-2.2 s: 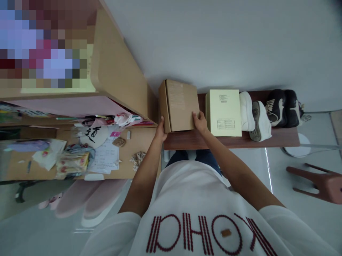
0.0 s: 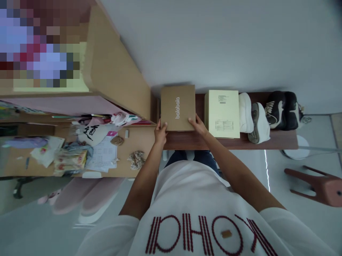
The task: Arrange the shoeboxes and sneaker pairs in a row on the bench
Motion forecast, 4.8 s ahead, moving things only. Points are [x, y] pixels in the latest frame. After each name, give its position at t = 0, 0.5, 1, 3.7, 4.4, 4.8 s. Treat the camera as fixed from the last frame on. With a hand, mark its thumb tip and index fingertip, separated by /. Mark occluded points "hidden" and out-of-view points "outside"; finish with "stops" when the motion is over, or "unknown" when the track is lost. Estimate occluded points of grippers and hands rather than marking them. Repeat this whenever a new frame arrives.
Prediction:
pale yellow shoebox: [223, 114] [223, 114] [223, 114] [216, 109] [215, 111] [211, 113]
left hand: [167, 122]/[161, 117] [167, 122]/[160, 118] [166, 120]/[157, 116] [202, 122]/[201, 124] [206, 127]/[200, 124] [203, 128]/[197, 125]
right hand: [189, 118]/[192, 113] [185, 119]/[187, 115] [193, 115]/[198, 110] [230, 119]/[224, 113] [233, 117]/[227, 117] [224, 120]/[220, 123]

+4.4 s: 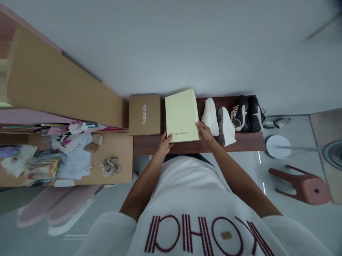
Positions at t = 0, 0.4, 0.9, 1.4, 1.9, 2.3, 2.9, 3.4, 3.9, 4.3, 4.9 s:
pale yellow shoebox: [182, 117] [180, 118] [177, 116] [176, 114] stops
white sneaker: [210, 117] [210, 117] [210, 117] [210, 117] [210, 117] [210, 117] [206, 118] [200, 114] [198, 114] stops
white sneaker: [226, 127] [226, 127] [226, 127] [226, 127] [226, 127] [224, 126] [220, 124] [216, 114] stops
right hand: [196, 123]/[195, 122] [191, 126]/[190, 128] [188, 124]/[187, 126] [194, 124]/[192, 126] [238, 128]/[232, 131] [228, 145]/[229, 143] [223, 140]/[222, 139] [218, 131]/[217, 131] [215, 129]/[214, 130] [213, 129]/[211, 129] [250, 124]/[251, 121]

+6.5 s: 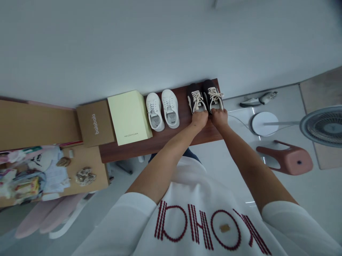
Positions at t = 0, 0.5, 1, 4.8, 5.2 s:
pale yellow shoebox: [129, 118] [129, 118] [129, 118] [139, 124] [141, 121]
left hand: [204, 114]/[205, 116] [203, 114]/[204, 115] [194, 114]/[194, 111] [139, 150]/[139, 138] [136, 137]/[135, 131]
right hand: [213, 115]/[212, 115] [213, 114]/[211, 114] [206, 110]/[205, 107] [153, 124]/[153, 127] [147, 128]/[154, 118]

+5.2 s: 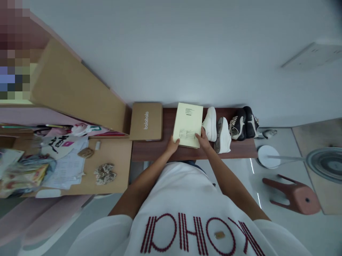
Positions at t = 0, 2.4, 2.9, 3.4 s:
brown balabala shoebox: [146, 121] [154, 123] stops
left hand: [179, 139]/[177, 133] [143, 136]/[142, 131] unknown

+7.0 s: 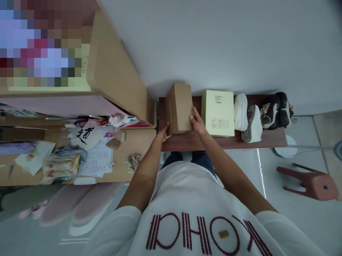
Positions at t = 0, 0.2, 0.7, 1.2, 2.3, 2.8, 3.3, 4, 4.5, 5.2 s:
pale yellow shoebox: [219, 113] [219, 113] [219, 113] [219, 113] [219, 113] [215, 114] [216, 112] [208, 107] [208, 108] [216, 109]
left hand: [169, 122]/[169, 122] [168, 124]/[165, 122] [167, 124]/[161, 119] [166, 124]/[158, 119] [204, 115]/[194, 107] [201, 116]/[199, 117] [205, 117]/[202, 118] [209, 117]/[202, 115] [210, 117]/[201, 112] [204, 123]/[201, 123]
right hand: [190, 114]/[193, 106] [194, 114]/[194, 108] [186, 118]/[186, 118] [182, 118]/[183, 117] [229, 110]/[227, 109] [224, 119]/[224, 117] [226, 119]/[223, 117] unknown

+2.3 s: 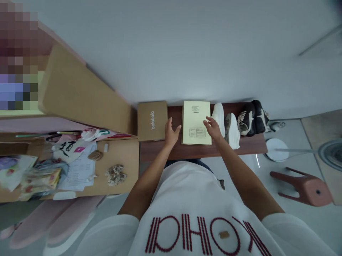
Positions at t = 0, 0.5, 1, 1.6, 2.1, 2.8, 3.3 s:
pale yellow shoebox: [196, 122] [195, 122] [194, 121] [183, 117] [185, 118] [194, 118] [189, 120]
left hand: [180, 125]/[172, 117] [181, 126]/[181, 126] [182, 127]/[183, 128] [185, 127]/[180, 125] [186, 127]/[179, 122] [183, 132]/[182, 132] [183, 136]/[174, 131]
right hand: [204, 120]/[205, 118] [204, 128]/[205, 125] [202, 129]/[202, 126] unknown

